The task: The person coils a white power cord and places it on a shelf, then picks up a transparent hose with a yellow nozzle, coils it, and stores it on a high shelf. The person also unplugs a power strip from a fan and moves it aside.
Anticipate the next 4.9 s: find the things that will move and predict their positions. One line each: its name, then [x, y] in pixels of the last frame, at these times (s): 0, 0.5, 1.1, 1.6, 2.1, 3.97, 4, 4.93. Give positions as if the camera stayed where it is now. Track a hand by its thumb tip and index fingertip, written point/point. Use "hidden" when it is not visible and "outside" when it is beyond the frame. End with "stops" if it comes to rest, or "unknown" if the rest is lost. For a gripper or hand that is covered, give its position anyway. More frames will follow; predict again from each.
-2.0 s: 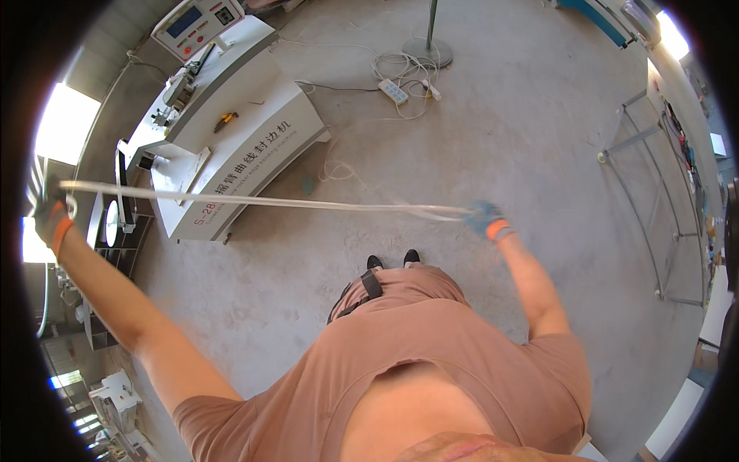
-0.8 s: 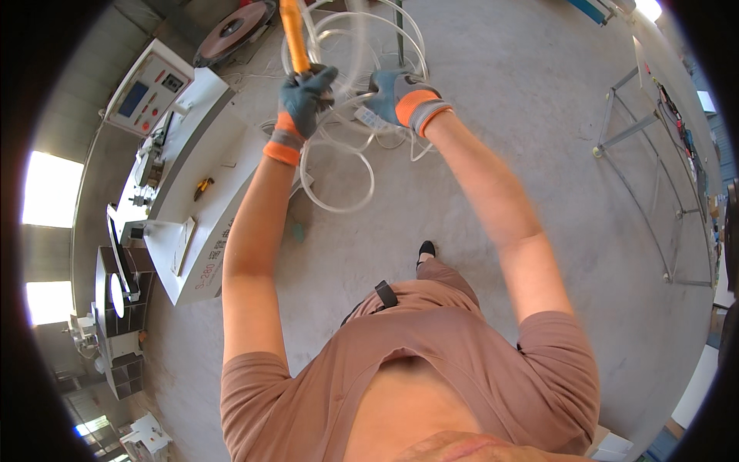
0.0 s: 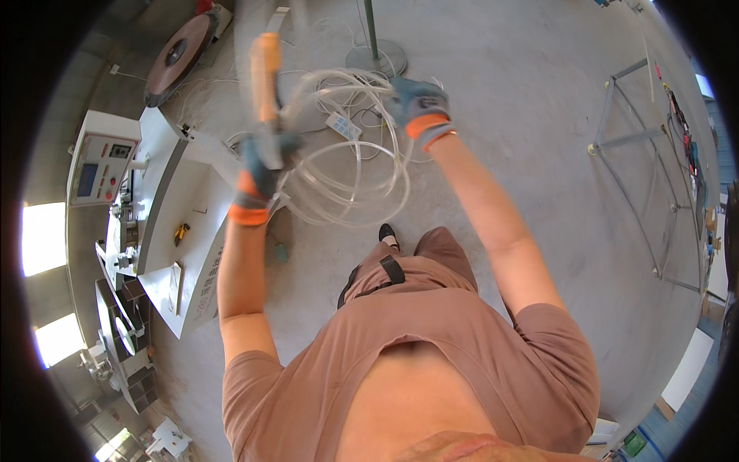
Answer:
transparent hose with yellow nozzle: [329, 139] [202, 92] [486, 20] outside outside hidden hidden outside
left hand: [288, 133]/[287, 127] [116, 167]/[122, 172] [373, 81]/[373, 85] outside outside unknown
right hand: [394, 100]/[403, 93] [573, 123]/[581, 124] unknown

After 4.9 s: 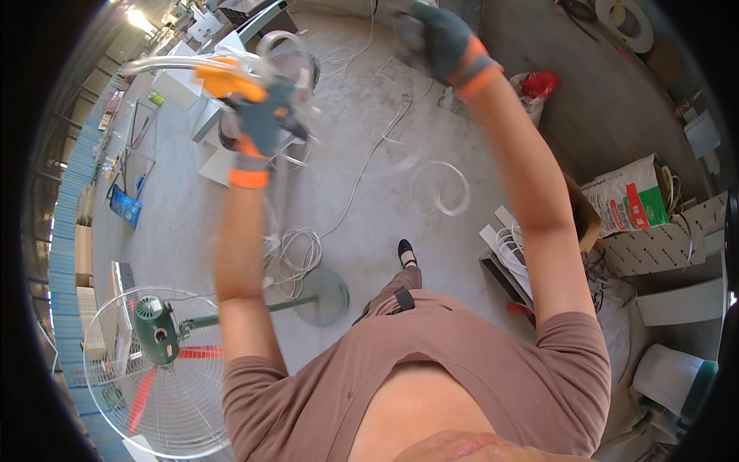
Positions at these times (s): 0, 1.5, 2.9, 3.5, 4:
transparent hose with yellow nozzle: [271, 87] hidden outside outside outside
right hand: [414, 18]/[402, 26] [359, 41]/[383, 37] outside outside outside

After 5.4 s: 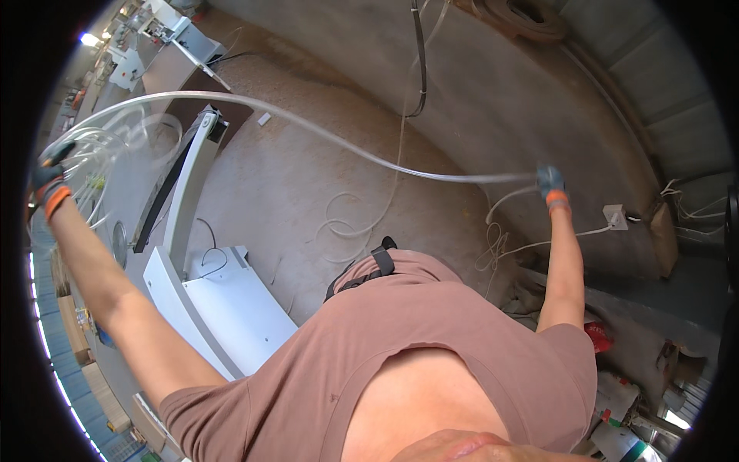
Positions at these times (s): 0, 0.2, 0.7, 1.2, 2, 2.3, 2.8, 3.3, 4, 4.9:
transparent hose with yellow nozzle: [98, 150] [138, 138] [302, 70] [344, 77] [213, 41] outside hidden outside [571, 1] [574, 33]
left hand: [71, 142]/[70, 128] [134, 117]/[135, 99] [316, 77]/[319, 58] [356, 47]/[346, 46] [140, 40]/[149, 34] unknown
right hand: [543, 165]/[543, 170] [506, 76]/[522, 85] [271, 22]/[291, 23] outside [416, 161]/[422, 168] [416, 22]/[389, 39] unknown

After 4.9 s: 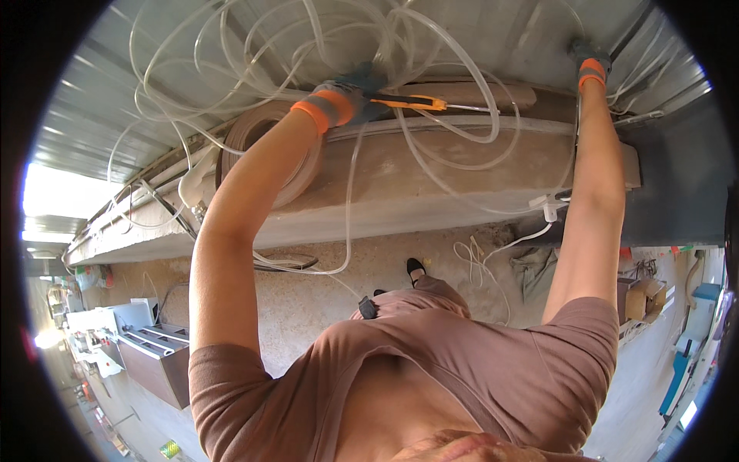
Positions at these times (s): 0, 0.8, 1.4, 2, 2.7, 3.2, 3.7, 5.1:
transparent hose with yellow nozzle: [335, 69] [334, 56] [337, 58] [341, 47] [332, 57] [343, 57] [351, 56] [340, 86]
left hand: [371, 105]/[365, 88] [365, 104]/[363, 80] [363, 92]/[363, 77] [375, 97]/[367, 75] [375, 101]/[371, 83] [377, 93]/[370, 81] [378, 105]/[384, 77] [206, 40]/[215, 56]
right hand: [575, 39]/[579, 40] [556, 150]/[566, 151] [552, 221]/[565, 227] [550, 94]/[538, 98] [564, 90]/[558, 92] [572, 200]/[574, 206] [469, 249]/[463, 234] [482, 159]/[488, 148]

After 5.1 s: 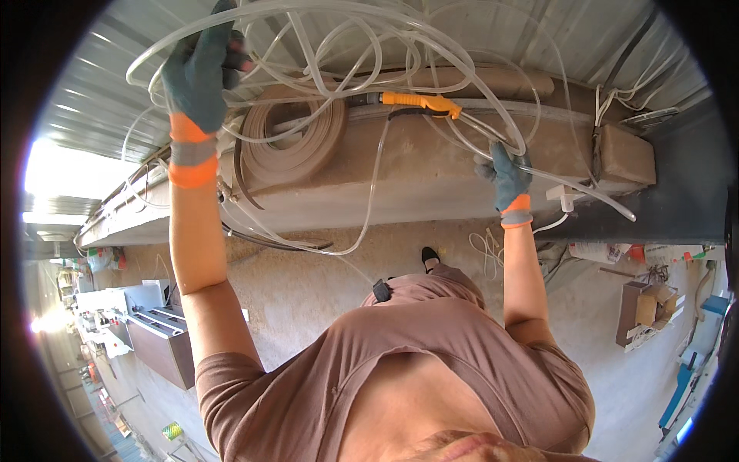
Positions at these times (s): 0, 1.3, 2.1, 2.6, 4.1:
transparent hose with yellow nozzle: [358, 64] [364, 78] [359, 90] [340, 85] [348, 49]
left hand: [227, 15]/[235, 32] [180, 54]/[217, 50] [253, 29]/[266, 36] [243, 66]/[225, 54] [576, 93]/[561, 86]
right hand: [498, 142]/[505, 132] [516, 36]/[511, 45] [459, 93]/[511, 80] [358, 135]/[337, 110] [366, 117]/[346, 91]

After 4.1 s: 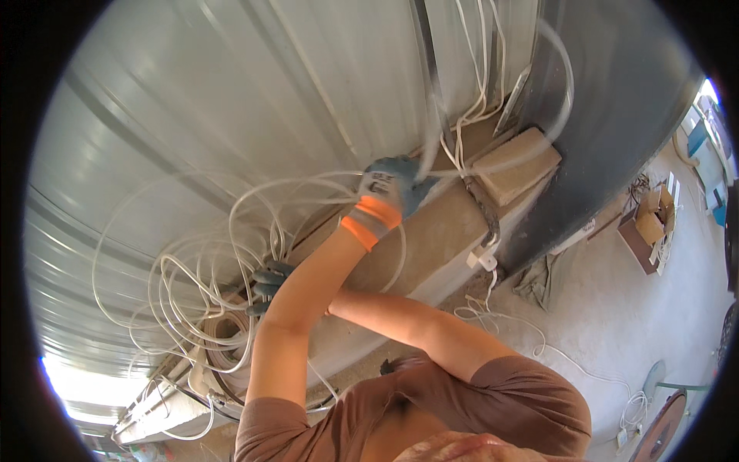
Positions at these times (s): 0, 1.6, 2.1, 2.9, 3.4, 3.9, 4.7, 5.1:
transparent hose with yellow nozzle: [237, 266] [230, 272] [244, 294] [244, 294] [244, 294] [244, 294] hidden hidden
left hand: [423, 172]/[408, 176] [419, 177]/[393, 132] [302, 348]/[285, 347] [336, 413]/[321, 412] [485, 460]/[490, 459] outside/[507, 458] [571, 342]/[562, 341] [624, 341]/[619, 337]
right hand: [279, 312]/[253, 301] [275, 307]/[256, 294] [295, 332]/[277, 321] [351, 389]/[339, 386] [418, 411]/[413, 409] [446, 448]/[442, 444] outside [606, 437]/[601, 436]

